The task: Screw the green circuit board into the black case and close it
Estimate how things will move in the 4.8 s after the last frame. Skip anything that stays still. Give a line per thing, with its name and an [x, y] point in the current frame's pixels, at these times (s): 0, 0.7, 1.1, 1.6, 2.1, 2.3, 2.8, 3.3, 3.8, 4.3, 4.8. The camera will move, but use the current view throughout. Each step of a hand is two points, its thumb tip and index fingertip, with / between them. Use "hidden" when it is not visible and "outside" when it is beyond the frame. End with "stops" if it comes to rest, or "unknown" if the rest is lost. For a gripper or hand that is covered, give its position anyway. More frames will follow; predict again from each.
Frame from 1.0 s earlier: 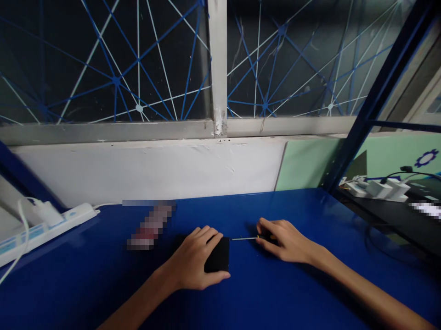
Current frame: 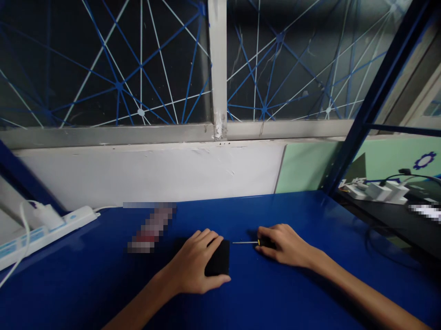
left hand: [230, 281]/[228, 244] [231, 288]/[225, 248] [230, 285]/[227, 245] [230, 283]/[228, 246] [229, 282]/[228, 244] [229, 282]/[229, 244] [228, 282]/[227, 245] [228, 282]/[228, 245] [229, 281]/[229, 244] [227, 281]/[231, 239] [238, 289]/[244, 248]

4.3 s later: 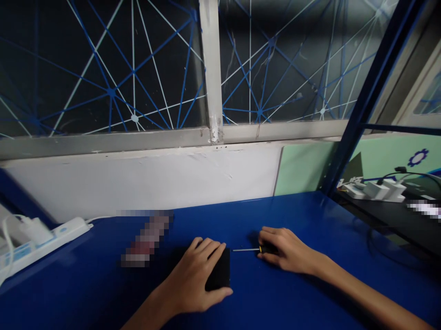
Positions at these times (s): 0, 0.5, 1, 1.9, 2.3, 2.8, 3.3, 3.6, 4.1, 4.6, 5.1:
black and yellow screwdriver: [261, 249] [264, 248] [265, 246] [267, 238] [266, 240] [264, 265] [264, 265] [264, 265] [264, 264] [263, 266] [260, 262]
black case shell: [216, 270] [218, 276] [219, 277] [220, 278] [220, 276] [219, 268] [218, 268] [218, 269] [218, 270] [216, 266] [216, 264]
left hand: [228, 293]/[232, 247] [240, 301]/[244, 256] [240, 304]/[245, 255] [240, 298]/[246, 250] [239, 295]/[238, 247] [238, 285]/[232, 243] [238, 284]/[233, 244] [237, 284]/[232, 244] [238, 284]/[233, 244] [227, 283]/[232, 244] [228, 279]/[229, 244]
right hand: [262, 255]/[264, 251] [267, 252]/[268, 249] [268, 253]/[271, 250] [267, 242]/[272, 243] [267, 246]/[273, 248] [270, 273]/[277, 276] [270, 273]/[276, 277] [271, 274]/[277, 276] [269, 273]/[277, 277] [261, 281]/[274, 275] [259, 266]/[265, 265]

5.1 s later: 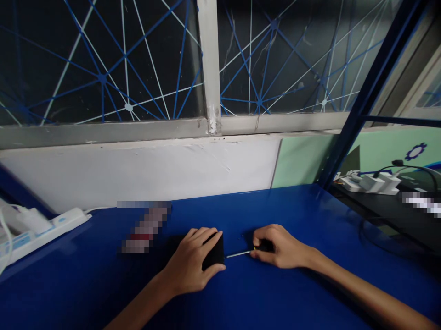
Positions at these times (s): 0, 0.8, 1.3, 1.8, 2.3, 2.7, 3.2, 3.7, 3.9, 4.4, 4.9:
left hand: [223, 265]/[225, 234] [223, 262]/[224, 233] [223, 257]/[227, 231] stops
right hand: [254, 254]/[260, 253] [254, 246]/[256, 247] [255, 258]/[260, 246] [253, 252]/[259, 244] [255, 252]/[259, 244] [256, 243]/[256, 246] [258, 254]/[264, 247] [254, 245]/[254, 244] [255, 250]/[258, 243] stops

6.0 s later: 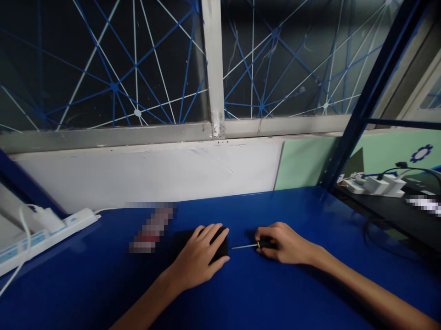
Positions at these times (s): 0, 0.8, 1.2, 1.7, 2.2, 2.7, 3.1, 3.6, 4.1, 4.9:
black and yellow screwdriver: [260, 245] [263, 239] [264, 238] [268, 227] [268, 226] [267, 227] [267, 228] [269, 216] [268, 217] [265, 216]
black case shell: [214, 246] [201, 242] [201, 242] [201, 242] [201, 242] [201, 242] [201, 242] [208, 243] [227, 238] [222, 239]
green circuit board on black base plate: hidden [200, 243] [200, 243] [200, 243] [200, 243] [200, 243] [200, 243] [208, 243] [227, 239] [221, 238]
left hand: [226, 256]/[231, 231] [235, 270]/[243, 254] [234, 269]/[244, 250] [237, 269]/[245, 239] [234, 269]/[242, 244] [235, 269]/[247, 250] [240, 273]/[252, 251] [216, 257]/[224, 229] [239, 253]/[242, 227] [207, 254]/[213, 232]
right hand: [262, 252]/[260, 247] [263, 243]/[265, 244] [263, 243]/[265, 244] [266, 230]/[270, 234] [266, 229]/[270, 232] [265, 230]/[269, 233] [264, 229]/[268, 233] [271, 219]/[269, 217] [268, 222]/[265, 216] [258, 229]/[256, 210]

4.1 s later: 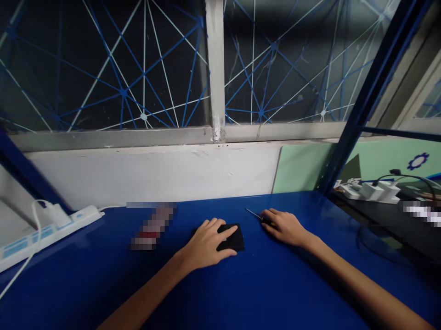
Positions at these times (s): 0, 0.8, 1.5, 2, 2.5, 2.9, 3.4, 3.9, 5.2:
green circuit board on black base plate: [223, 238] [218, 238] [217, 241] [218, 251] [218, 260] [218, 261] [218, 260] [220, 272] [225, 280]
left hand: [235, 253]/[238, 228] [204, 252]/[210, 232] [204, 260]/[209, 237] [207, 262]/[210, 234] [209, 275]/[212, 235] [207, 271]/[204, 243] [206, 275]/[206, 241] [205, 276]/[207, 242] [201, 265]/[208, 263]
right hand: [264, 224]/[262, 218] [254, 230]/[252, 212] [241, 271]/[233, 235] [244, 276]/[236, 249] [251, 286]/[238, 259] [246, 292]/[232, 242] [245, 292]/[234, 242] [255, 299]/[234, 251] [245, 265]/[254, 269]

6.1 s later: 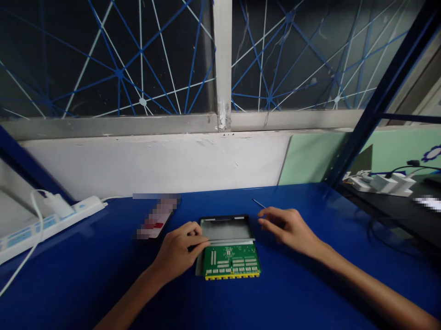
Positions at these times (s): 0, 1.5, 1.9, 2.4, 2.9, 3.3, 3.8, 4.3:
black and yellow screwdriver: [269, 212] [272, 204] [271, 197] [260, 207] [256, 218] stops
right hand: [261, 222]/[259, 221] [276, 209]/[274, 207] [276, 201]/[277, 195] [257, 200]/[259, 199] [252, 216]/[258, 218] stops

